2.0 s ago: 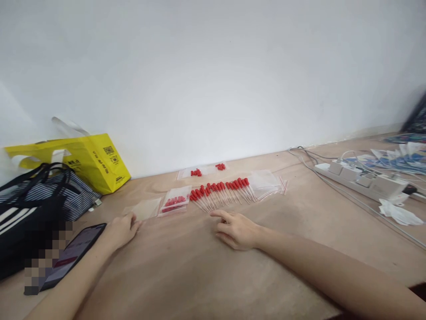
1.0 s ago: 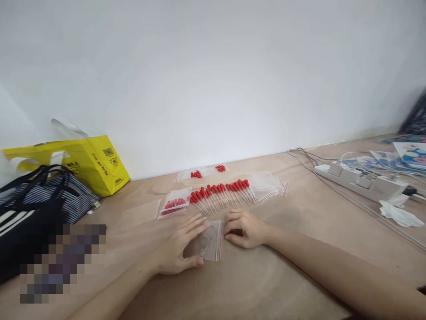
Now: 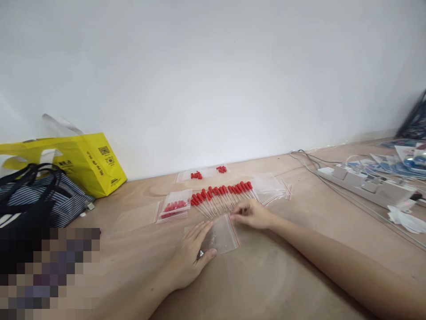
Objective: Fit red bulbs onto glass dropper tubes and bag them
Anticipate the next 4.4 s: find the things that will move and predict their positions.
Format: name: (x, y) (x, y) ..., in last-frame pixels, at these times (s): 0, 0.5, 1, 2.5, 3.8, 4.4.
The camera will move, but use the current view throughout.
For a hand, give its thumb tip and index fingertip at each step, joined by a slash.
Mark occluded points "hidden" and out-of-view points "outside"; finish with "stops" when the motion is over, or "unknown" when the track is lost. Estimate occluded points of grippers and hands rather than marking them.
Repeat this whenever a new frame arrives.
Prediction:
clear zip bag with red seal line: (214, 236) (217, 236) (217, 236) (224, 241) (222, 243) (221, 239)
glass dropper with red bulb: hidden hidden (243, 194) (222, 242) (222, 242) (221, 239)
glass dropper with red bulb: hidden hidden hidden hidden (230, 189) (245, 216)
left hand: (213, 250)/(214, 224) (214, 251)/(215, 226) (214, 250)/(215, 225) (206, 259)/(210, 235) (207, 260)/(211, 238) (208, 261)/(209, 233)
right hand: (232, 218)/(232, 219) (221, 190)/(223, 189) (243, 180)/(244, 179) (220, 189)/(221, 187) (226, 184)/(227, 182) (248, 209)/(250, 204)

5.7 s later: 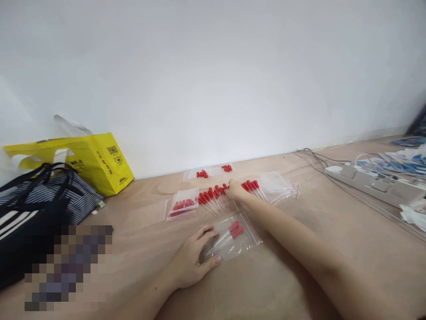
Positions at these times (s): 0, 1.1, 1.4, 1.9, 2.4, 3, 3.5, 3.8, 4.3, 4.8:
glass dropper with red bulb: hidden hidden hidden hidden (244, 189) (252, 216) (236, 237) (230, 241) stops
glass dropper with red bulb: hidden hidden hidden hidden hidden hidden hidden hidden (220, 196) (241, 201)
right hand: (227, 191)/(227, 184) (244, 236)/(240, 236) (245, 217)/(246, 221) unknown

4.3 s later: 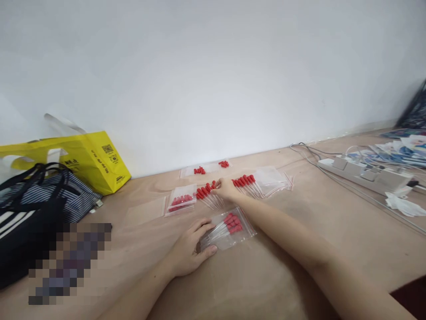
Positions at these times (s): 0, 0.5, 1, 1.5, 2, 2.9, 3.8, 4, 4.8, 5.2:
clear zip bag with red seal line: (227, 230) (227, 230) (227, 229) (226, 227) (225, 228) (227, 230) (223, 237) (219, 229) (216, 219) (218, 219)
glass dropper with red bulb: (217, 191) (237, 195) (261, 200) (244, 220) (242, 226) (233, 233) (221, 243) (213, 234) hidden hidden
left hand: (214, 247)/(217, 227) (214, 248)/(216, 227) (214, 246)/(217, 227) (214, 246)/(217, 226) (215, 246)/(217, 226) (214, 248)/(218, 226) (199, 233)/(211, 222) (203, 230)/(207, 217) (218, 243)/(224, 232) (215, 238)/(221, 229)

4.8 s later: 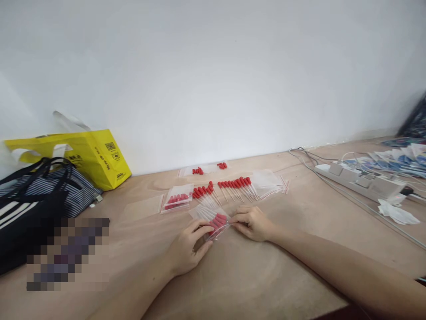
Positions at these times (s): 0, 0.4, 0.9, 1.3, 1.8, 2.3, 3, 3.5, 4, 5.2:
clear zip bag with red seal line: (210, 219) (212, 219) (212, 217) (209, 213) (209, 215) (210, 213) (209, 212) (205, 216) (205, 226) (137, 192)
left hand: (210, 242)/(217, 232) (207, 237)/(214, 229) (201, 234)/(210, 232) (201, 234)/(207, 233) (197, 233)/(205, 232) (197, 233)/(204, 233) (201, 229)/(207, 228) (197, 230)/(203, 230) (204, 253)/(200, 242) (118, 193)/(117, 192)
right hand: (235, 225)/(227, 225) (234, 223)/(229, 223) (233, 223)/(226, 222) (227, 222)/(225, 222) (227, 223)/(223, 223) (224, 222)/(221, 221) (216, 225)/(216, 224) (217, 225)/(219, 226) (224, 226)/(222, 231) (234, 230)/(229, 230)

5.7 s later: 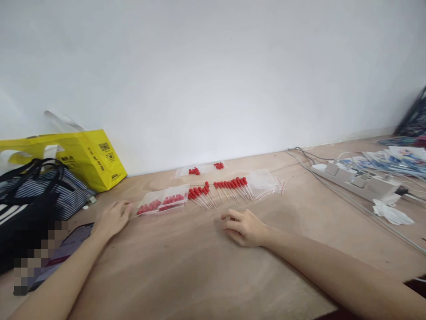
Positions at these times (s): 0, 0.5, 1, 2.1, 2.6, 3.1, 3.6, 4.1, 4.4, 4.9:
clear zip bag with red seal line: hidden hidden (204, 238) (206, 233) stops
left hand: (134, 204)/(132, 208) (122, 195)/(120, 196) (187, 224)/(189, 219) unknown
right hand: (229, 231)/(225, 231) (229, 228)/(226, 229) (230, 226)/(227, 226) (229, 234)/(224, 232) (230, 241)/(224, 237) (231, 266)/(214, 245) (215, 204)/(217, 205) (194, 200)/(199, 191) (204, 196)/(208, 189) (210, 191)/(210, 193)

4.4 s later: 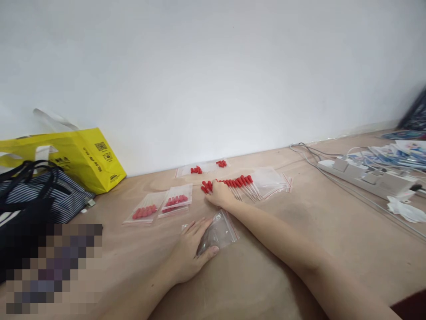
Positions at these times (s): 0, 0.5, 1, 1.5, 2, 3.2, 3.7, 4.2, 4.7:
glass dropper with red bulb: hidden (219, 188) (248, 198) (233, 215) (226, 240) (223, 237) stops
glass dropper with red bulb: hidden hidden hidden hidden hidden (222, 184) (253, 207) (247, 212) (227, 235)
left hand: (215, 247)/(213, 221) (215, 248)/(213, 222) (218, 247)/(216, 220) (220, 247)/(217, 220) (221, 252)/(221, 221) (213, 257)/(218, 234) (211, 252)/(219, 232) (211, 255)/(218, 231) (212, 254)/(217, 229)
right hand: (208, 195)/(212, 188) (214, 190)/(214, 192) (244, 198)/(250, 180) (236, 209)/(240, 204) (237, 236)/(235, 235) (218, 179)/(218, 179) (258, 192)/(261, 192) (253, 198)/(257, 198) (236, 233)/(233, 233)

